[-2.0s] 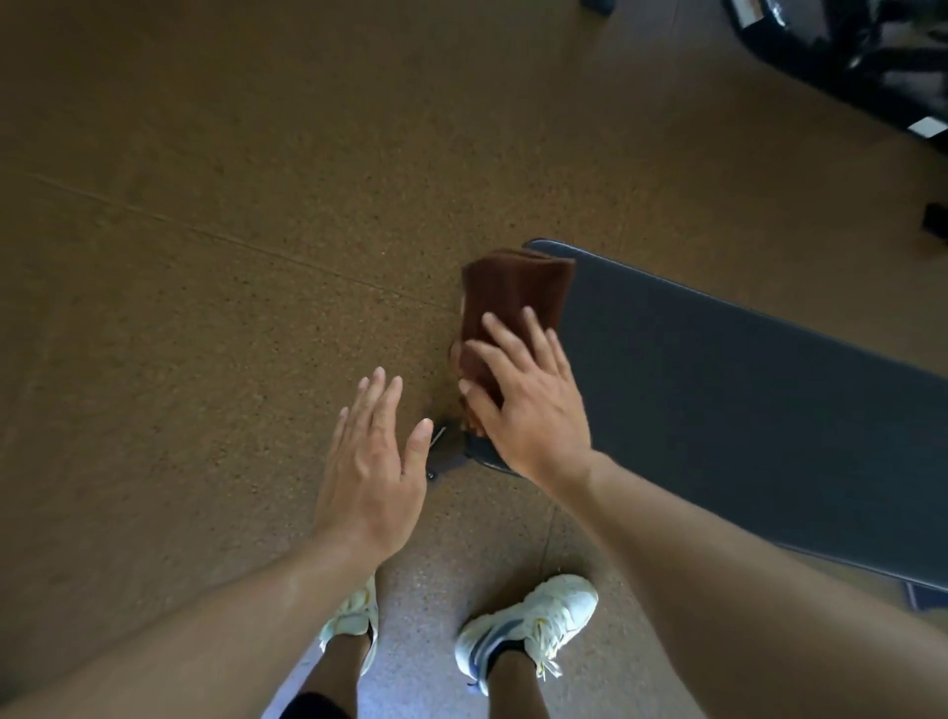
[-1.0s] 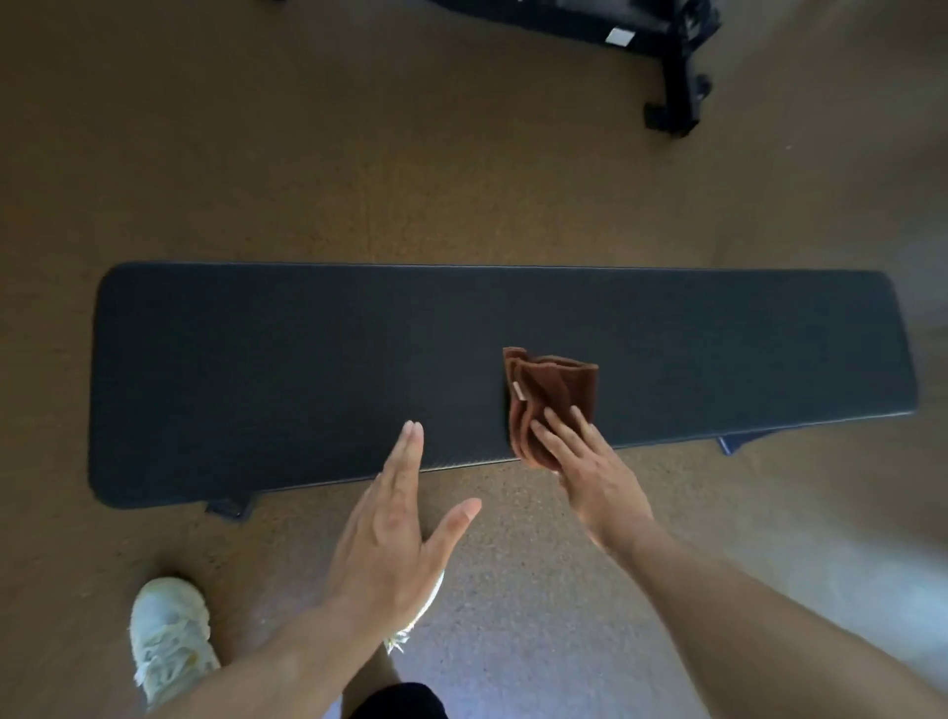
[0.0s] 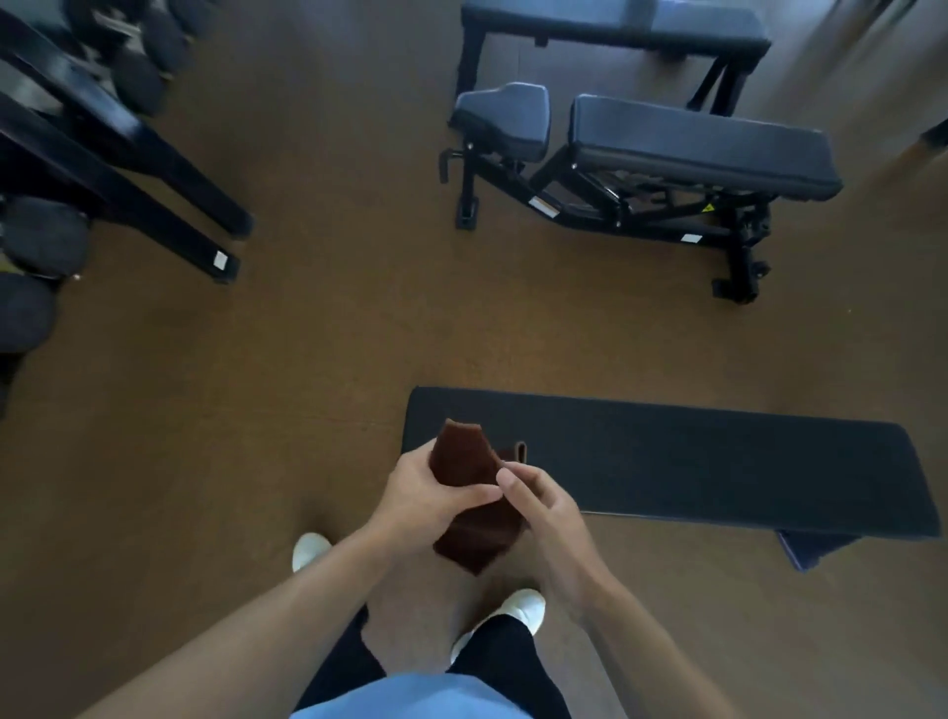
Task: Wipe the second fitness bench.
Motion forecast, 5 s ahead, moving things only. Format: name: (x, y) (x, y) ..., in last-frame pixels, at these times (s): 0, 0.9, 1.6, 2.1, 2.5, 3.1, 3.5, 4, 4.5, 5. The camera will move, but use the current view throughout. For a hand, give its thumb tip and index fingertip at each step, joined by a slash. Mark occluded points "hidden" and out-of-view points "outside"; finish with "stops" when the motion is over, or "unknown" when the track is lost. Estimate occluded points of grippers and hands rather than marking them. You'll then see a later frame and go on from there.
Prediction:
brown cleaning cloth: (476, 497) (112, 298) (293, 126) (346, 70) (380, 2) outside outside outside outside outside
left hand: (504, 488)/(486, 455) (50, 203)/(89, 226) (300, 139)/(311, 124) (347, 45)/(362, 73) outside/(364, 2) outside outside outside outside outside
right hand: (495, 472)/(491, 471) (149, 356)/(159, 348) (303, 134)/(302, 118) (356, 54)/(346, 39) outside outside/(540, 4) outside outside outside outside

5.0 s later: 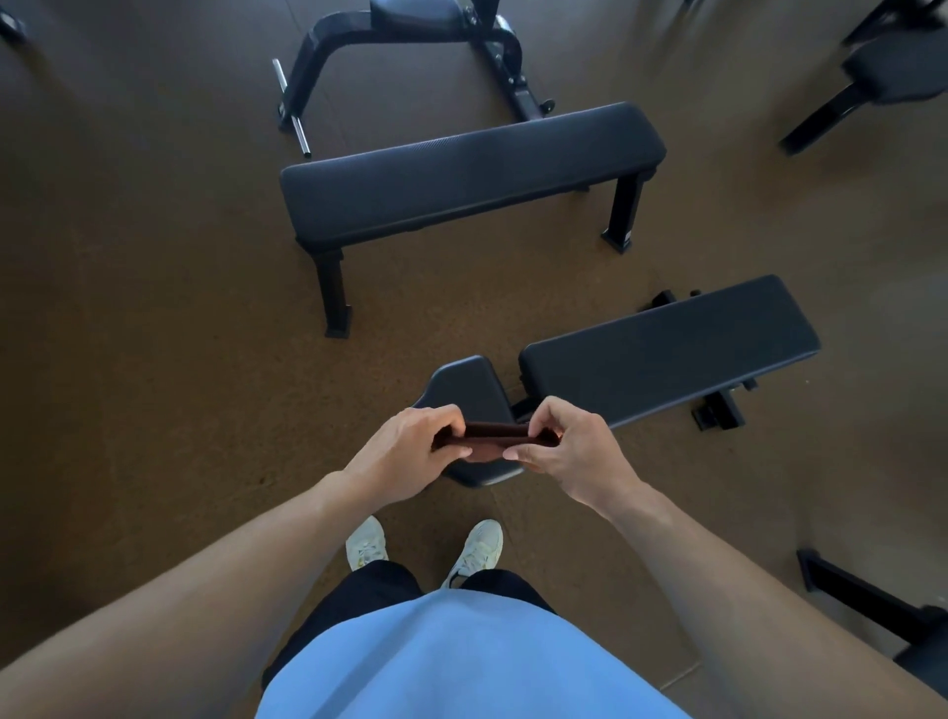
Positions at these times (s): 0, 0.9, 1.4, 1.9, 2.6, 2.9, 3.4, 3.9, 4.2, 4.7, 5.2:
brown cleaning cloth: (493, 439) (419, 446) (429, 434) (446, 410) (399, 413) (401, 420) (414, 426) (457, 426) (476, 381) (467, 398) (469, 444)
left hand: (463, 448)/(461, 442) (391, 456)/(384, 460) (393, 426)/(394, 421) (400, 404)/(406, 398) (425, 454)/(425, 417) (438, 473)/(431, 443) (378, 477)/(379, 460) (418, 453)/(399, 400) (427, 467)/(400, 400) stops
right hand: (506, 455)/(526, 437) (476, 421)/(466, 411) (489, 435)/(483, 422) (494, 439)/(485, 440) (411, 397)/(412, 409) (431, 416)/(429, 430) (379, 444)/(391, 412) (434, 425)/(455, 403) (461, 365)/(484, 352) (443, 392)/(463, 371) (444, 451)/(456, 424)

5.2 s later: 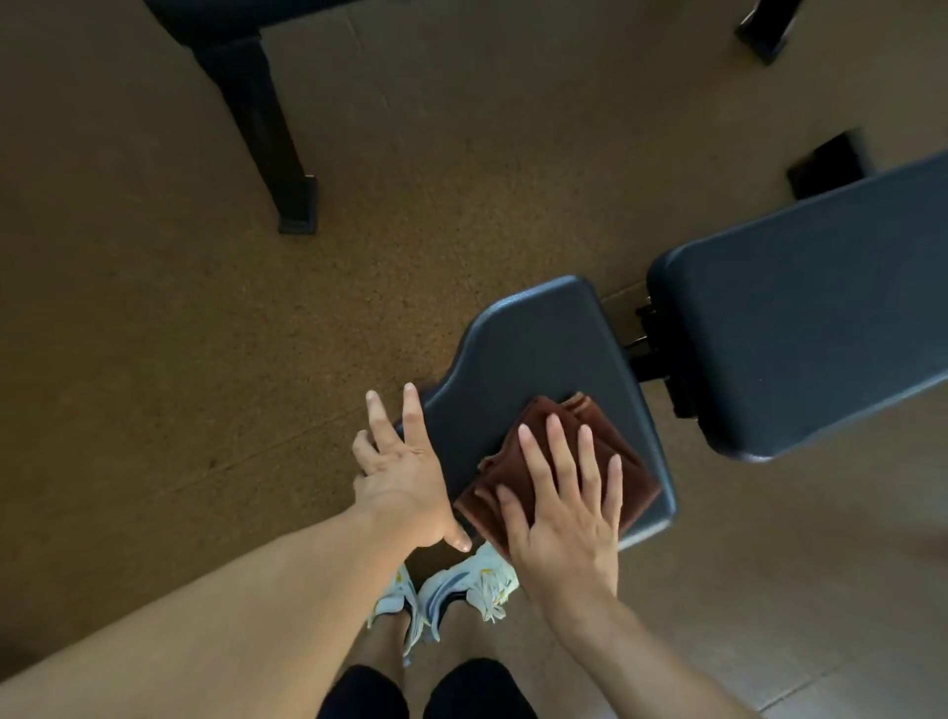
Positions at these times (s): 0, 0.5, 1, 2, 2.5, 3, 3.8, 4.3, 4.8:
brown cleaning cloth: (557, 477) (528, 316) (387, 451) (593, 350) (637, 453) (644, 466) (532, 499) (446, 378) (472, 482)
left hand: (468, 535)/(399, 377) (468, 526)/(406, 377) (325, 632)/(212, 576) (557, 508)/(475, 343) (570, 512)/(478, 342) (561, 511)/(482, 344) (409, 543)/(331, 493) (331, 535)/(289, 483) (379, 516)/(346, 453)
right hand: (504, 493)/(526, 431) (471, 290)/(498, 305) (320, 512)/(370, 499) (595, 310)/(618, 284) (641, 425)/(660, 384) (630, 466)/(656, 406) (477, 544)/(477, 480) (390, 376)/(432, 379) (491, 547)/(428, 530)

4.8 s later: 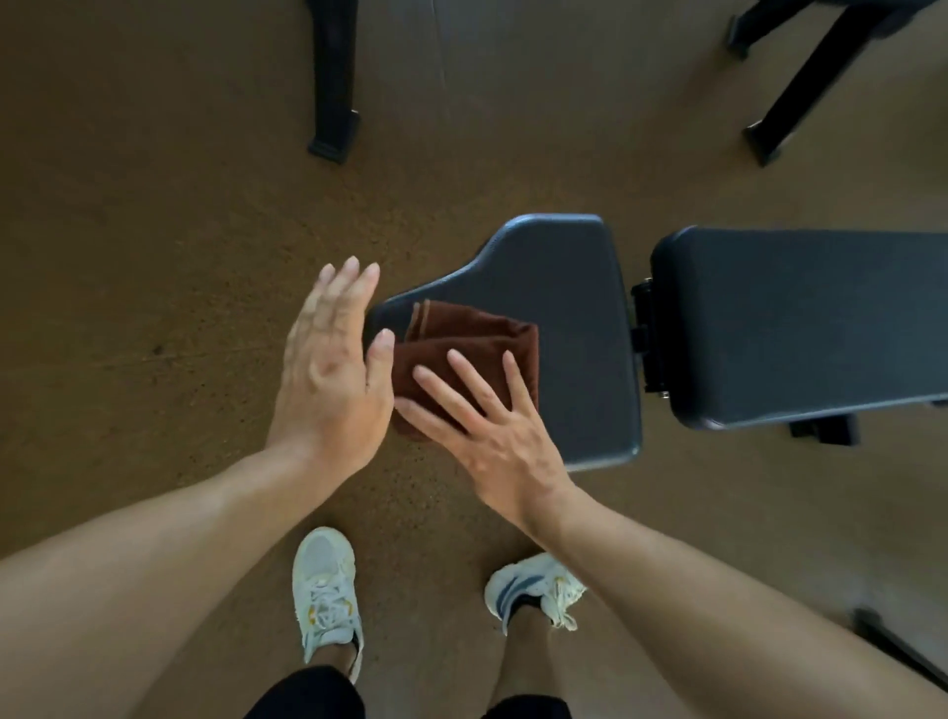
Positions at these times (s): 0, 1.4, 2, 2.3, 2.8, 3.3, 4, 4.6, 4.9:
brown cleaning cloth: (464, 368) (741, 269) (722, 259) (759, 349) (800, 340) (828, 281) (856, 308) (773, 277) (755, 363)
left hand: (385, 333)/(370, 266) (658, 364)/(634, 283) (670, 372)/(636, 284) (679, 373)/(634, 286) (714, 318)/(644, 269) (768, 292)/(692, 275) (765, 318)/(696, 278) (739, 345)/(662, 331) (728, 455)/(650, 433)
right hand: (460, 444)/(411, 394) (687, 302)/(703, 247) (676, 281)/(681, 230) (695, 380)/(722, 316) (759, 359)/(765, 316) (782, 297)/(796, 255) (826, 334)/(814, 295) (728, 287)/(732, 239) (720, 414)/(700, 359)

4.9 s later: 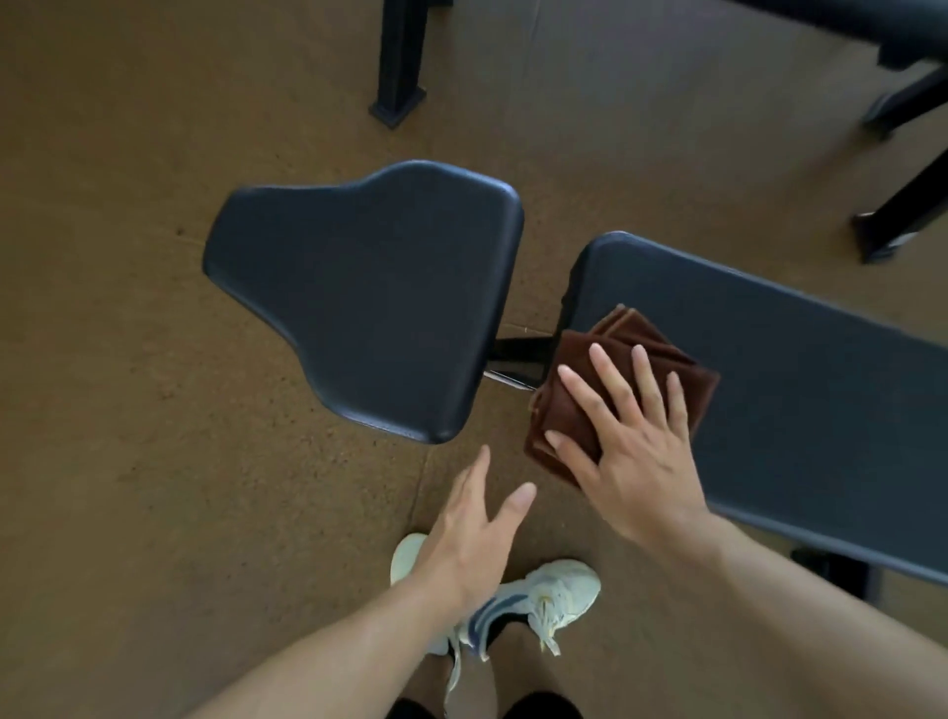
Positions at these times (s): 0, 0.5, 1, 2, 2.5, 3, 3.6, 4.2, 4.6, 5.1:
brown cleaning cloth: (621, 397) (603, 338) (686, 394) (903, 410) (863, 473) (883, 351) (803, 316) (923, 450) (755, 317) (650, 427)
left hand: (531, 480)/(485, 434) (539, 556)/(515, 484) (668, 565)/(672, 497) (752, 507)/(767, 449) (752, 483)/(789, 444) (742, 485)/(776, 449) (739, 472)/(751, 435) (749, 471)/(777, 441) (708, 631)/(707, 529) (541, 565)/(512, 494)
right hand: (556, 438)/(566, 373) (544, 379)/(541, 343) (644, 416)/(648, 365) (844, 418)/(859, 362) (807, 514)/(813, 453) (870, 336)/(863, 304) (785, 293)/(772, 273) (871, 472)/(878, 418) (707, 286)/(741, 245) (596, 484)/(595, 405)

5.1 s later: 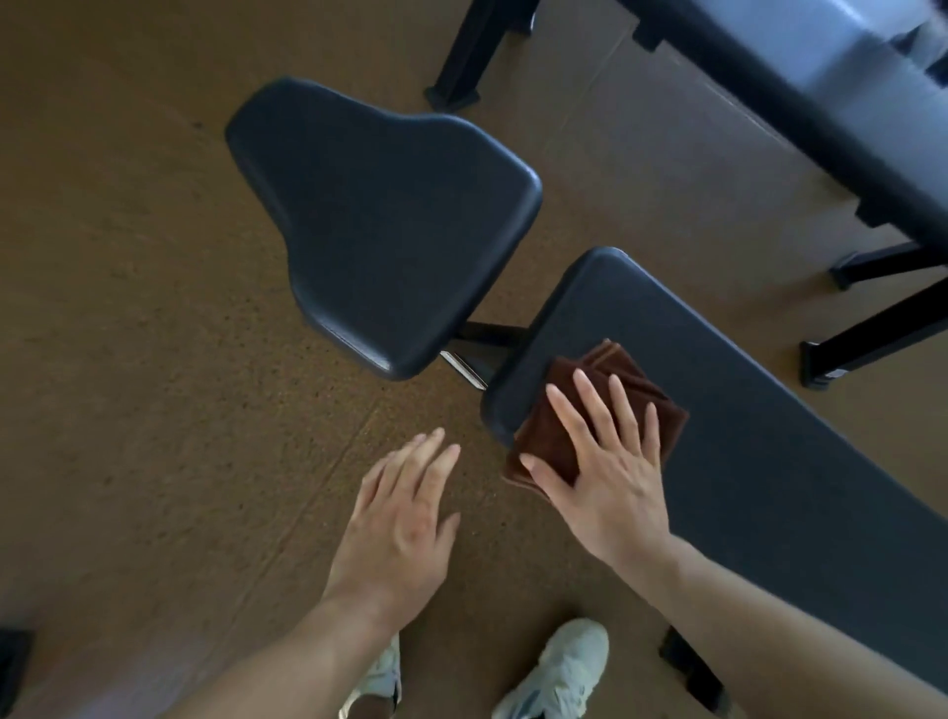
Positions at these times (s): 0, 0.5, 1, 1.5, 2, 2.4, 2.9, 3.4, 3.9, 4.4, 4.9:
brown cleaning cloth: (595, 422) (613, 426) (884, 544) (896, 598) (877, 650) (810, 475) (783, 545) (609, 460) outside outside outside
left hand: (455, 526)/(449, 449) (504, 509)/(522, 434) (817, 584)/(837, 505) (792, 632)/(820, 514) (787, 629)/(815, 513) (782, 636)/(817, 543) (674, 599)/(633, 515) (630, 608)/(570, 525) (907, 659)/(912, 569) (930, 684)/(943, 560) (916, 690)/(910, 552)
right hand: (531, 461)/(551, 392) (557, 466)/(574, 405) (862, 509)/(896, 495) (856, 591)/(868, 541) (847, 699)/(841, 625) (805, 441)/(831, 410) (782, 515)/(798, 476) (570, 479)/(561, 417) outside outside outside

